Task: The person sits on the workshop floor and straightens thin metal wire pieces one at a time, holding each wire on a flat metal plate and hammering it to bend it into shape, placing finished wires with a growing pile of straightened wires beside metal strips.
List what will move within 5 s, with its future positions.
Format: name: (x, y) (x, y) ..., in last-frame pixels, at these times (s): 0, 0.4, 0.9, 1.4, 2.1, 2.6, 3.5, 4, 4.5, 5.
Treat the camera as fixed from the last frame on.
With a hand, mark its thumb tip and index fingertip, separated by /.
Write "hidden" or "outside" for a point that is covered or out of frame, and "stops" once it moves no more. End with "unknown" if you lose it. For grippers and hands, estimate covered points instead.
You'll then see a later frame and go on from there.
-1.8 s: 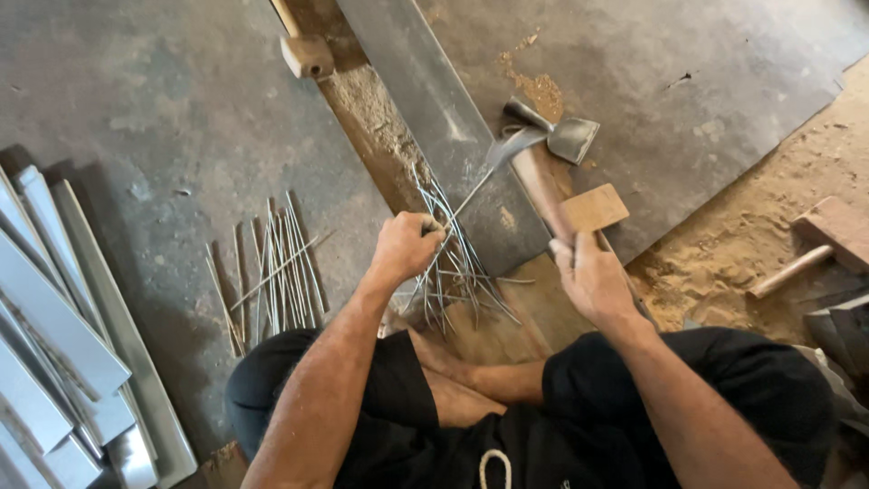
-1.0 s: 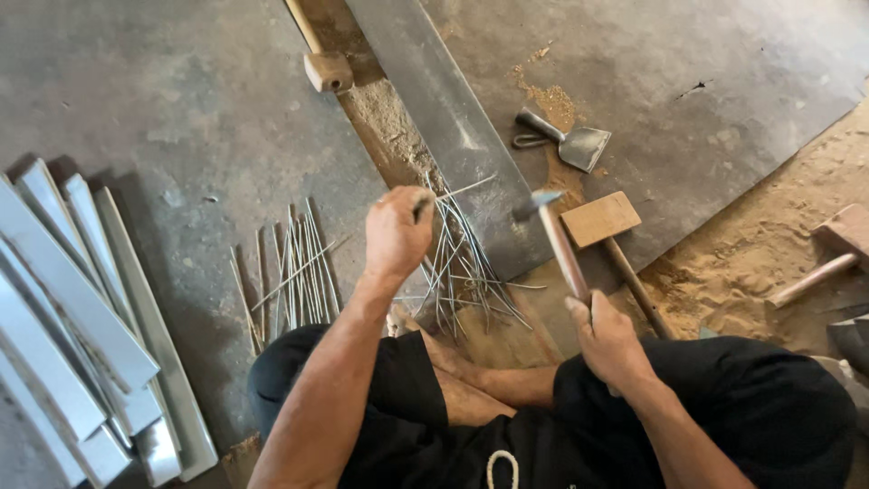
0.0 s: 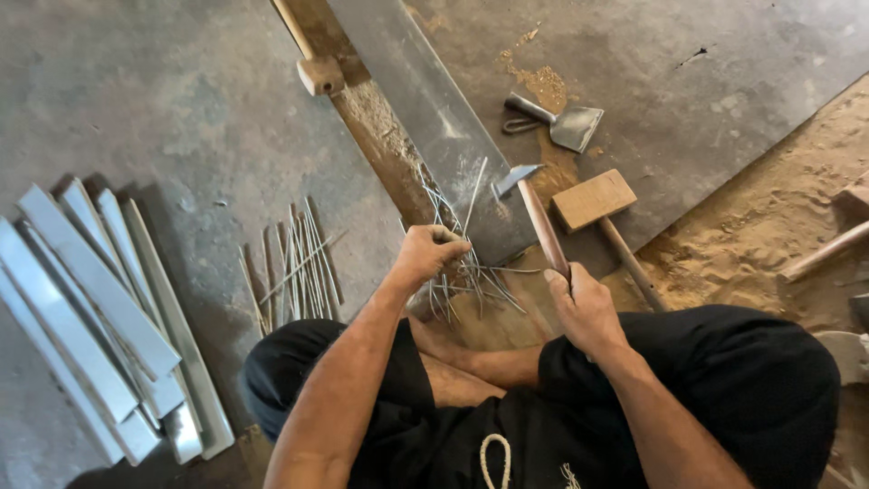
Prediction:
metal hammer with wooden handle: (543, 228) (522, 224) (540, 190) (537, 165) (541, 231) (539, 227) (537, 167) (523, 177) (516, 202) (548, 189)
thin metal wire: (475, 197) (472, 197) (470, 201) (472, 201) (333, 234) stops
thin metal wire: hidden hidden hidden hidden hidden hidden (449, 203) (454, 200) (452, 208) (476, 189)
left hand: (468, 245)/(464, 248) (476, 242)/(469, 248) (477, 244)/(466, 247) (478, 248)/(467, 251) (370, 244)/(366, 245) (398, 268)/(392, 269) (413, 249)/(410, 255) (415, 247)/(413, 247) (427, 238)/(421, 238) (438, 228)/(434, 231)
right hand: (552, 275)/(563, 278) (539, 271)/(558, 268) (538, 243)/(559, 241) (547, 221)/(570, 224) (543, 271)/(552, 283) (541, 271)/(552, 281) (540, 226)/(559, 229) (542, 229)/(566, 234) (542, 242)/(565, 244) (547, 248)/(567, 246)

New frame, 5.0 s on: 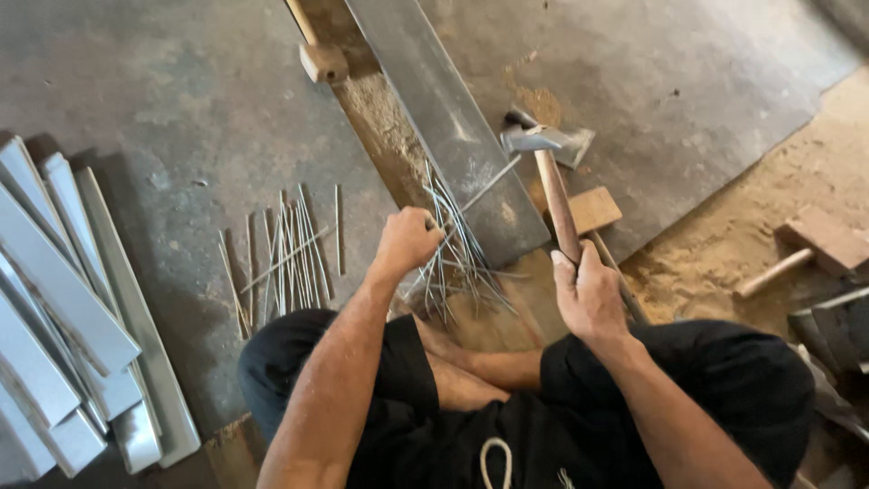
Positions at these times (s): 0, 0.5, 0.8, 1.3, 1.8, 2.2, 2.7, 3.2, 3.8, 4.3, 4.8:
metal hammer with wooden handle: (555, 200) (532, 193) (537, 195) (523, 170) (531, 102) (514, 126) (523, 118) (498, 153) (502, 208) (517, 167) (513, 125)
thin metal wire: (478, 196) (460, 208) (459, 210) (491, 237) (507, 128) (465, 163) (462, 164) (462, 169) (465, 153) (459, 162) (462, 164)
left hand: (438, 230)/(432, 233) (418, 249)/(413, 250) (415, 254)/(410, 262) (445, 219)/(451, 218) (482, 229)/(480, 217) (457, 217)/(455, 222) (460, 218)/(457, 224) (460, 216)/(459, 223) (464, 210)/(462, 214) (463, 212)/(462, 218) (462, 218)/(461, 223)
right hand: (552, 255)/(567, 255) (545, 238)/(563, 243) (549, 234)/(566, 243) (518, 242)/(536, 232) (484, 158)/(500, 159) (523, 166)/(534, 178) (525, 167)/(538, 181) (516, 189)/(534, 197) (518, 243)/(535, 252) (518, 215)/(534, 220) (514, 179)/(531, 190)

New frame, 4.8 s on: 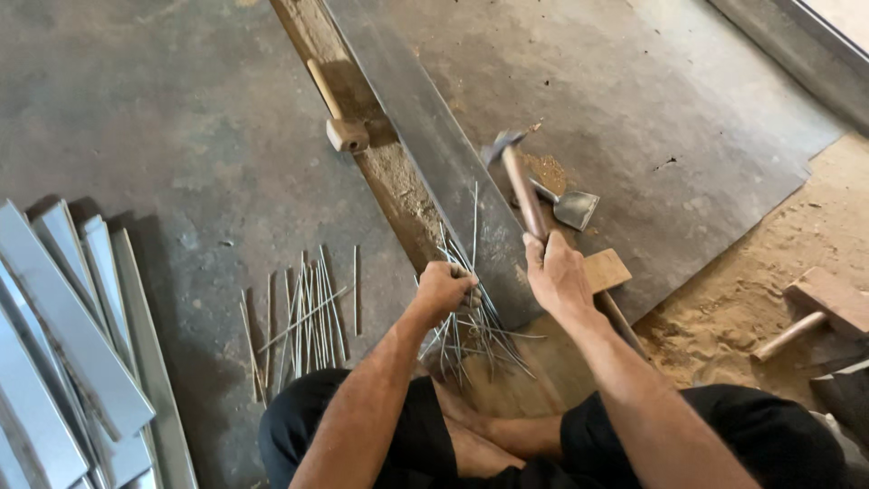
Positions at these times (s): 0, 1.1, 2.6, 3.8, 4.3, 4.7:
metal hammer with wooden handle: (524, 194) (511, 219) (527, 272) (536, 298) (532, 296) (541, 298)
thin metal wire: (475, 228) (475, 233) (460, 230) (354, 276) stops
thin metal wire: hidden hidden hidden hidden (404, 342) (413, 277)
left hand: (475, 279)/(474, 284) (477, 282)/(479, 289) (446, 270)/(447, 271) (410, 307)/(417, 301) (391, 314)/(392, 314) (365, 280)/(370, 273)
right hand: (527, 244)/(543, 254) (522, 247)/(539, 255) (535, 311)/(546, 320) (538, 335)/(541, 352) (535, 334)/(536, 348) (540, 335)/(539, 356)

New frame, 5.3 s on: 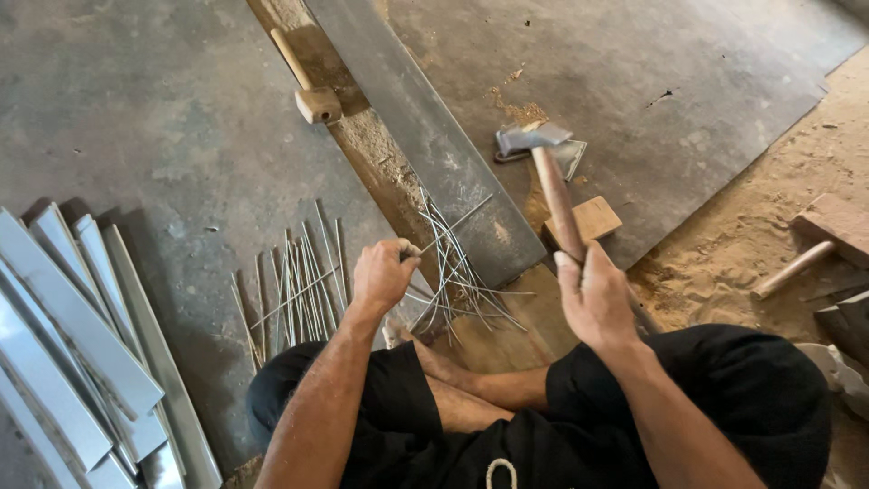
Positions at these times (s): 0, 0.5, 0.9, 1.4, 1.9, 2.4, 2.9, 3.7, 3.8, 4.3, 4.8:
metal hammer with wooden handle: (557, 200) (526, 221) (544, 208) (525, 233) (550, 201) (486, 206) (519, 166) (552, 195) (522, 217) (546, 205) (523, 244)
thin metal wire: (455, 224) (453, 227) (463, 219) (456, 222) (488, 257) (471, 277) (478, 218) (470, 225) (470, 232) (473, 215) (450, 195)
left hand: (418, 258)/(416, 252) (422, 258)/(420, 253) (428, 253)/(426, 247) (426, 240)/(428, 243) (435, 253)/(449, 249) (452, 252)/(470, 238) (480, 287)/(482, 289) (473, 281)/(474, 288) (472, 280)/(473, 286) (475, 273)/(474, 279) (446, 259)/(443, 259)
right hand: (560, 256)/(575, 259) (543, 260)/(561, 267) (552, 263)/(567, 265) (545, 274)/(563, 273) (541, 264)/(562, 260) (479, 276)/(482, 262) (493, 225)/(508, 227) (543, 246)/(557, 251) (536, 252)/(554, 257) (543, 263)/(558, 266) (535, 286)/(548, 288)

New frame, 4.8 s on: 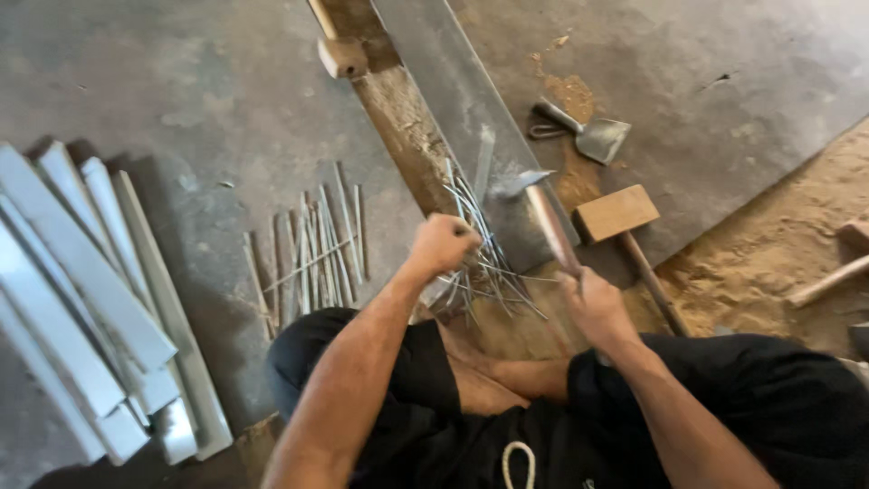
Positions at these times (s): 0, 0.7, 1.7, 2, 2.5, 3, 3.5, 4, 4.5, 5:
metal hammer with wooden handle: (553, 228) (555, 231) (600, 217) (617, 179) (621, 183) (602, 189) (581, 211) (589, 209) (560, 225) (565, 217)
thin metal wire: (483, 170) (315, 191) stops
thin metal wire: hidden hidden (483, 200) (493, 209) (491, 208) (491, 211) (493, 214) (490, 214) (487, 213) (506, 200)
left hand: (469, 236)/(465, 236) (423, 266)/(419, 268) (442, 238)/(442, 231) (447, 239)/(449, 232) (437, 232)/(442, 232) (433, 235)/(439, 235) (439, 237)/(442, 235) (442, 236)/(443, 231) (449, 233)/(450, 230) (469, 228)/(470, 224)
right hand: (562, 274)/(573, 277) (559, 273)/(567, 283) (596, 262)/(599, 277) (608, 246)/(621, 248) (604, 245)/(617, 241) (604, 243)/(616, 245) (597, 247)/(612, 255) (595, 261)/(611, 268) (573, 270)/(596, 277) (572, 271)/(592, 274)

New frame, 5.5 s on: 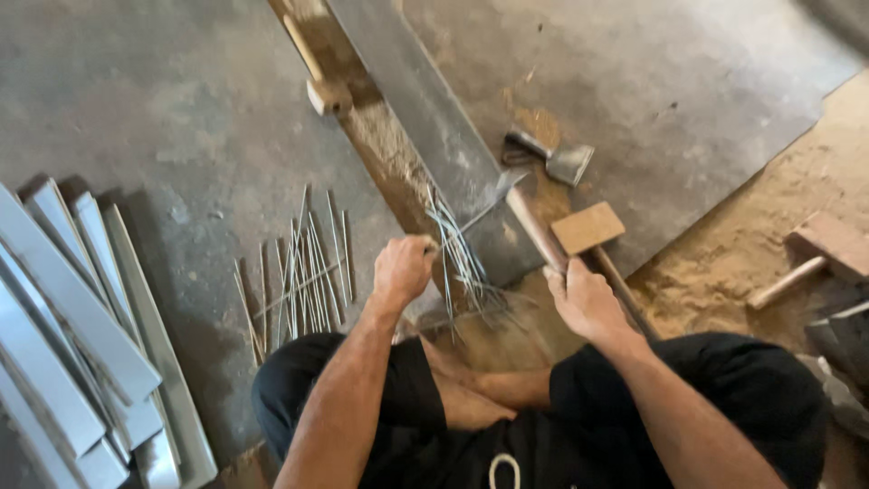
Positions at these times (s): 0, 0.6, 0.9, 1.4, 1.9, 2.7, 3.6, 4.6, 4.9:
metal hammer with wooden handle: (536, 228) (551, 202) (501, 221) (552, 160) (545, 234) (544, 213) (514, 201) (538, 254) (531, 255)
thin metal wire: (468, 225) (498, 269) (484, 286) (514, 204) (475, 211) (479, 211) (478, 219) (318, 206) (328, 231)
left hand: (435, 252)/(435, 250) (436, 259)/(451, 253) (463, 267)/(473, 243) (487, 283)/(489, 280) (474, 266)/(472, 269) (478, 266)/(475, 270) (478, 268)/(476, 273) (341, 251)/(335, 253) (420, 272)/(411, 273)
right hand: (552, 265)/(572, 269) (547, 263)/(565, 259) (502, 280)/(510, 273) (507, 218)/(523, 218) (553, 281)/(561, 282) (545, 269)/(557, 273) (530, 232)/(544, 242) (539, 291)/(542, 309) (537, 291)/(539, 311)

